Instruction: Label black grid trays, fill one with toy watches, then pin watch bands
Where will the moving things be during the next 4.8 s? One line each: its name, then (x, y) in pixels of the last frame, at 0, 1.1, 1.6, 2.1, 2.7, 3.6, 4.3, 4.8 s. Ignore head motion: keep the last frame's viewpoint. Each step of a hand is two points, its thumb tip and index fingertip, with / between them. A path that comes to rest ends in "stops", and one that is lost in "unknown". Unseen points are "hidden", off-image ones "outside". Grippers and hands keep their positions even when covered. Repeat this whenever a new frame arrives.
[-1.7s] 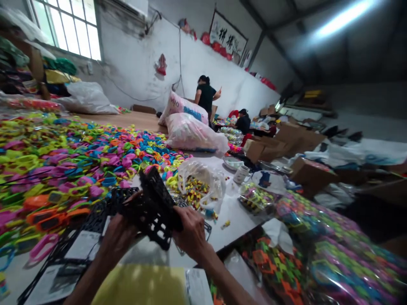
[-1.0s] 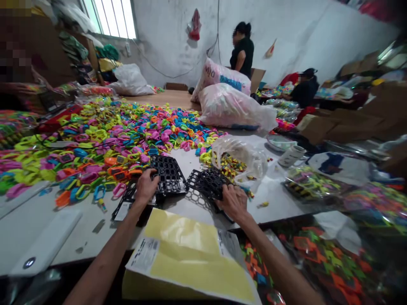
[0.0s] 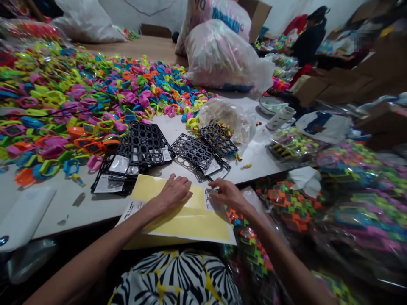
label sheet with yellow backing: (178, 213) (182, 203) (178, 204) (178, 204) (185, 210) (175, 224) (187, 217) (191, 210)
white printed label: (212, 200) (212, 188) (232, 144) (225, 151) (227, 148) stops
white printed label: (130, 212) (130, 212) (130, 212) (130, 212) (130, 212) (130, 212) (148, 212) (162, 199)
left hand: (191, 193)/(189, 190) (194, 179)/(186, 186) (224, 162)/(228, 149) (221, 163)/(225, 158) (181, 179)/(180, 177) (141, 189)/(139, 195) (153, 184)/(150, 172) (158, 181)/(162, 174)
right hand: (212, 192)/(208, 186) (224, 180)/(223, 181) (237, 138)/(240, 139) (229, 142)/(229, 140) (207, 190)/(207, 186) (148, 195)/(143, 192) (157, 190)/(153, 193) (175, 195)/(176, 196)

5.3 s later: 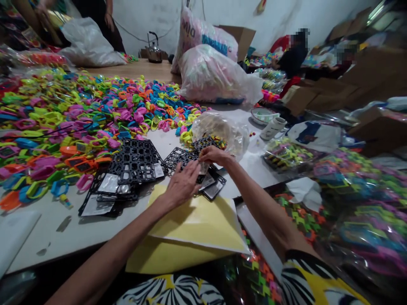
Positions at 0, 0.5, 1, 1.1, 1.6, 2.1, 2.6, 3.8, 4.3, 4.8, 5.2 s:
label sheet with yellow backing: (194, 225) (193, 227) (190, 217) (187, 223) (190, 197) (160, 215) (182, 215) (172, 239) (183, 238) (177, 237) (178, 237)
white printed label: (203, 168) (195, 172) stops
left hand: (198, 182)/(198, 167) (187, 196)/(192, 188) (146, 224)/(152, 221) (142, 217)/(147, 211) (171, 195)/(176, 184) (159, 191)/(161, 194) (129, 204)/(127, 176) (126, 213)/(127, 207) (140, 205)/(139, 202) (150, 199)/(153, 198) (152, 192)/(152, 197)
right hand: (198, 160)/(201, 160) (199, 162)/(198, 156) (225, 238)/(219, 236) (227, 234)/(222, 233) (208, 222)/(202, 212) (205, 190)/(214, 152) (220, 183)/(225, 165) (219, 204)/(220, 205) (221, 212)/(224, 211) (161, 196)/(162, 203) (157, 196)/(156, 199)

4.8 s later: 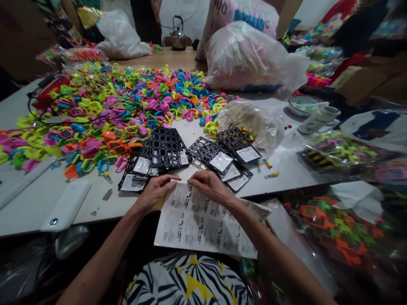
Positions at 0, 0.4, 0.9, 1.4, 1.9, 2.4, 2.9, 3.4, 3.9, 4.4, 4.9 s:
label sheet with yellow backing: (205, 220) (206, 221) (208, 222) (204, 226) (204, 227) (206, 227) (205, 228) (199, 228) (196, 221) (192, 218) (197, 225)
white printed label: (180, 195) (180, 195) (180, 195) (180, 195) (180, 195) (180, 195) (178, 197) (180, 187) (165, 156) (168, 158) (168, 158)
left hand: (179, 183)/(180, 182) (180, 176)/(179, 181) (180, 176)/(179, 183) (180, 177)/(180, 185) (181, 177)/(179, 185) (182, 178)/(181, 186) (184, 178)/(181, 187) (170, 179)/(169, 186) (168, 174)/(168, 178) (164, 178)/(163, 180) (160, 188)/(160, 188)
right hand: (188, 181)/(189, 188) (184, 181)/(183, 183) (184, 179)/(182, 183) (187, 180)/(183, 179) (187, 180)/(183, 183) (186, 181)/(183, 184) (188, 186)/(183, 184) (191, 179)/(193, 180) (172, 152)/(176, 152) (214, 151)/(217, 142) (231, 152)/(244, 133)

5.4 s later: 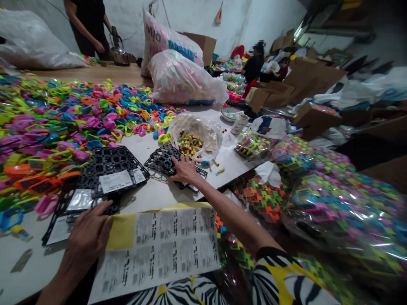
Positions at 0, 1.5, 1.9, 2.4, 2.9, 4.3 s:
label sheet with yellow backing: (159, 250) (160, 248) (156, 244) (149, 248) (146, 255) (109, 216)
black grid tray: (119, 170) (119, 170) (113, 175) (179, 153) (183, 157) (183, 157)
black grid tray: (181, 165) (183, 152) (183, 152) hidden hidden hidden
black grid tray: (162, 163) (167, 155) (168, 159) hidden hidden hidden
black grid tray: hidden hidden hidden (91, 193) (101, 193) (152, 166)
white printed label: (116, 181) (116, 181) (107, 188) (170, 159) (190, 163) (190, 163)
left hand: (110, 222)/(110, 221) (96, 221)/(99, 225) (94, 220)/(96, 225) (77, 225)/(83, 231) (86, 229)/(92, 235) (77, 237)/(105, 214)
right hand: (169, 180)/(172, 158) (147, 160)/(154, 151) (117, 164)/(122, 168) (175, 146)/(182, 140) (114, 185)/(121, 185) (122, 184)/(131, 188)

